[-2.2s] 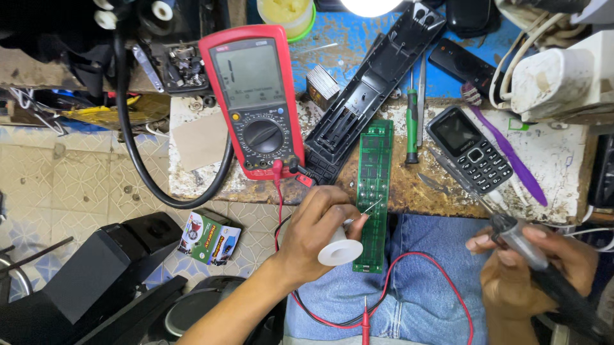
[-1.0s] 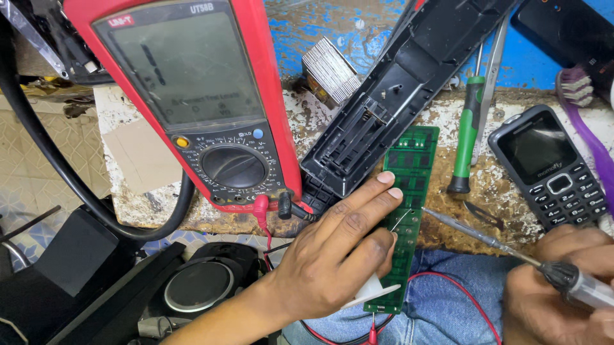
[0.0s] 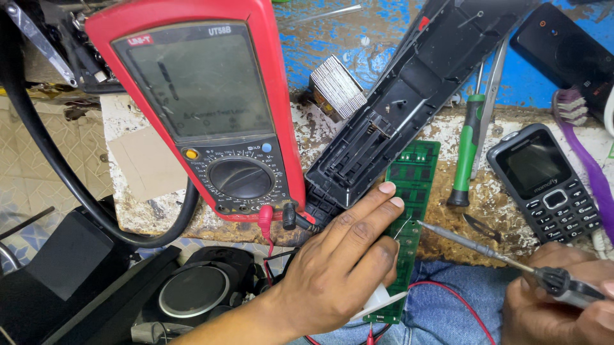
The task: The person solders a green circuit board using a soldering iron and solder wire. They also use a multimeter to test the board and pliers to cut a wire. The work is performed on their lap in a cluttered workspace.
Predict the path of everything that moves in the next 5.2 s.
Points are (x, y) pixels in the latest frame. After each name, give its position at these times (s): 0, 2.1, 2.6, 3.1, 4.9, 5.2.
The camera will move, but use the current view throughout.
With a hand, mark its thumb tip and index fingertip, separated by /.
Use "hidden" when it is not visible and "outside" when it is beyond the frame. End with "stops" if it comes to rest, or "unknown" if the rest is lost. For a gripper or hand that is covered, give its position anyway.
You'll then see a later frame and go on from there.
soldering iron: (539, 274) (577, 290) (548, 304) (545, 302) (547, 293) (547, 292)
white solder wire spool: (379, 302) (389, 303) (394, 308) (397, 307) (402, 306) (404, 307)
green circuit board: (407, 232) (413, 230) (415, 234) (416, 232) (421, 231) (422, 232)
left hand: (393, 254)/(387, 255) (402, 249)/(397, 254) (403, 256)/(402, 258) (404, 255)/(402, 255) (412, 254)/(408, 254) (413, 256)/(407, 257)
right hand: (611, 304)/(565, 300) outside outside outside outside outside

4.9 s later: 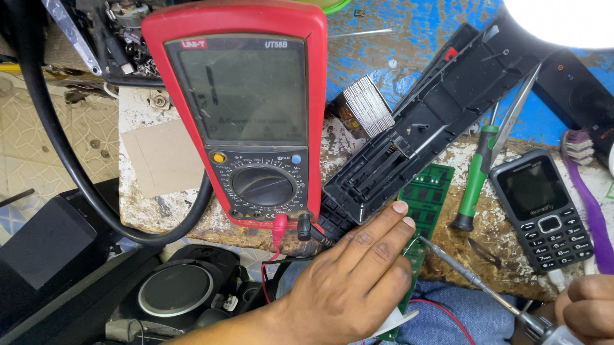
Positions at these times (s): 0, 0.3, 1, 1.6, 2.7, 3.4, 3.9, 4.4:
soldering iron: (523, 316) (523, 315) (520, 312) (522, 314) (515, 313) (531, 335) (516, 317) (518, 311)
green circuit board: (417, 249) (418, 250) (418, 249) (419, 250) (417, 252) (412, 254) (406, 251) (403, 249)
left hand: (407, 270)/(403, 270) (408, 273)/(402, 274) (408, 271)/(404, 272) (410, 270)/(405, 272) (410, 274)/(405, 273) (402, 275)/(397, 276) (397, 267)/(391, 273) (395, 268)/(390, 272)
right hand: (603, 318)/(607, 308) (586, 318)/(595, 312) (601, 314)/(593, 299) (607, 313)/(603, 302) (591, 317)/(578, 302) (578, 314)/(591, 330) (550, 344)/(544, 339) (537, 317)/(529, 333)

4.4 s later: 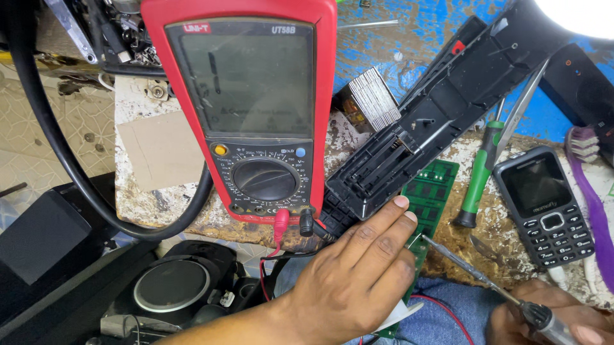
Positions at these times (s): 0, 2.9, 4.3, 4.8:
soldering iron: (526, 307) (484, 328) hidden hidden
green circuit board: (418, 245) (417, 249) (405, 252) (405, 252)
left hand: (411, 264)/(404, 268) (407, 269)/(404, 268) (393, 311)/(379, 314) (388, 306)/(379, 310)
right hand: (545, 313)/(536, 329) outside unknown

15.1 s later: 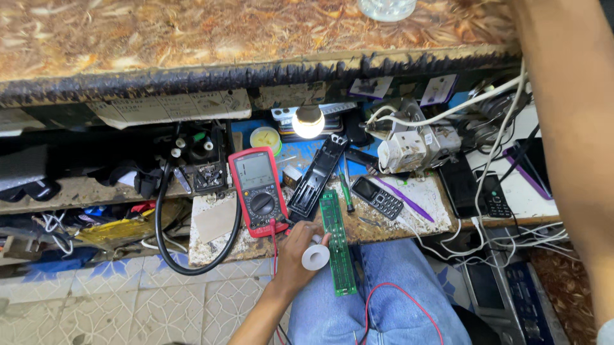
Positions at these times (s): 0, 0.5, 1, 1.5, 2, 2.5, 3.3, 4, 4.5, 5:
white solder wire spool: (315, 256) (313, 253) (315, 251) (318, 243) (324, 257) (320, 252) hidden hidden hidden hidden
green circuit board: (338, 242) (338, 242) (335, 236) (338, 237) (340, 235) (340, 238) (349, 250) stops
small metal blade: (369, 221) (369, 221) (369, 221) (363, 230) (366, 233) (358, 232) (346, 231) stops
left hand: (331, 242)/(321, 242) (331, 237)/(322, 237) (330, 233)/(327, 233) (328, 225)/(326, 229) (332, 237)/(329, 241) (330, 232)/(328, 237) (336, 253)/(333, 236) (333, 253)/(331, 233) (330, 250)/(332, 231) (327, 248)/(333, 232)

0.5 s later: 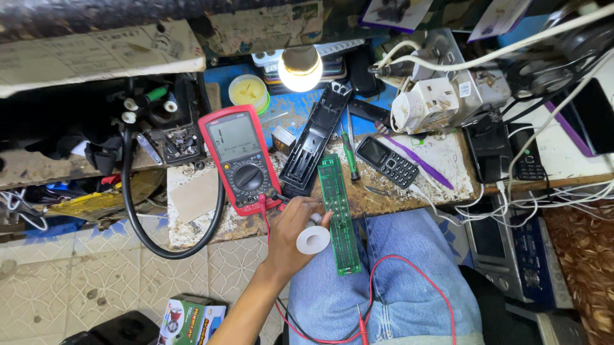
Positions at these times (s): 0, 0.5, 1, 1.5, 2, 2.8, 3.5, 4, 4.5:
white solder wire spool: (313, 239) (315, 238) (318, 228) (325, 242) (320, 238) hidden hidden hidden hidden
green circuit board: (340, 215) (337, 209) (340, 210) (343, 206) (343, 210) (352, 220) stops
small metal blade: (376, 191) (376, 191) (369, 200) (372, 204) (364, 204) (350, 203) stops
left hand: (333, 220)/(323, 220) (332, 215)/(329, 214) (329, 204)/(327, 208) (335, 218)/(331, 221) (332, 212)/(329, 217) (339, 231)/(336, 212) (336, 230)/(333, 208) (332, 228)/(334, 206) (328, 226)/(335, 207)

